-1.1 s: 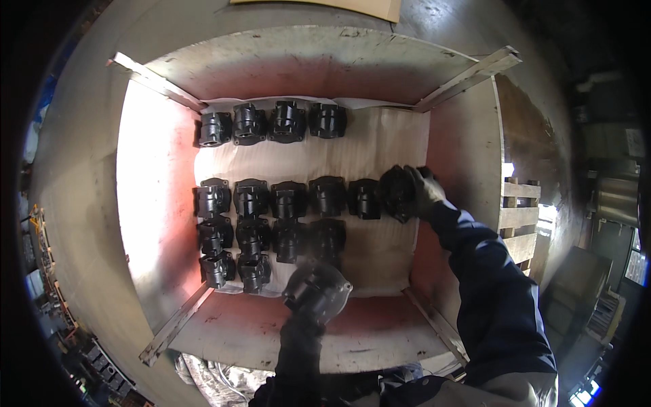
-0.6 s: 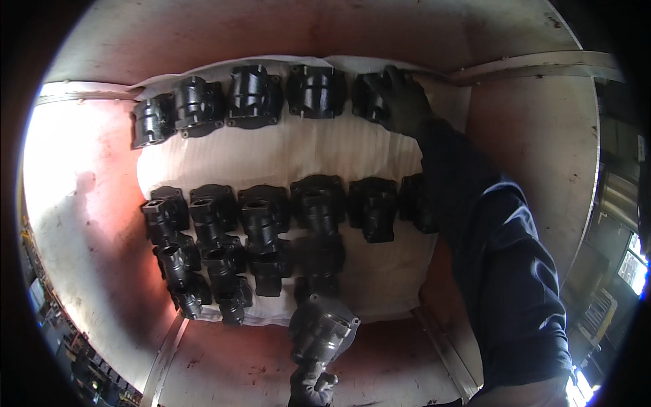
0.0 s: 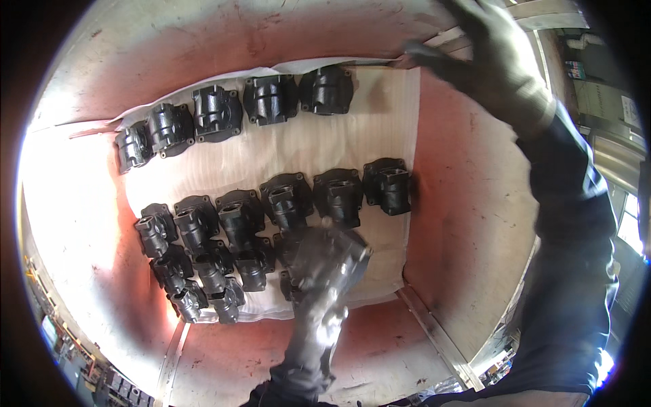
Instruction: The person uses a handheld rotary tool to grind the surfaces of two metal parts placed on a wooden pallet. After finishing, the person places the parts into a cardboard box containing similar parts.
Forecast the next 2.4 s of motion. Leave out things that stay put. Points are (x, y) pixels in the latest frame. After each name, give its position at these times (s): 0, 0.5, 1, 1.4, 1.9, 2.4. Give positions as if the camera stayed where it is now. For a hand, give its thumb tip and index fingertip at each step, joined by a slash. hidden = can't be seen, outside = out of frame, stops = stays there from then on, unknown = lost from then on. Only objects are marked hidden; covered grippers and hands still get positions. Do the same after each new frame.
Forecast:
black cast metal housing: (331, 261) (392, 128) (380, 92) stops
left hand: (329, 290)/(329, 298) (400, 151)/(398, 145) (399, 110)/(400, 105) (419, 204)/(405, 181) (352, 211)/(362, 182) (367, 242)/(370, 192)
right hand: (431, 55)/outside (514, 112)/(528, 70) (518, 116)/(531, 74) (521, 115)/(537, 77) (512, 110)/(539, 72) (502, 93)/(526, 56)

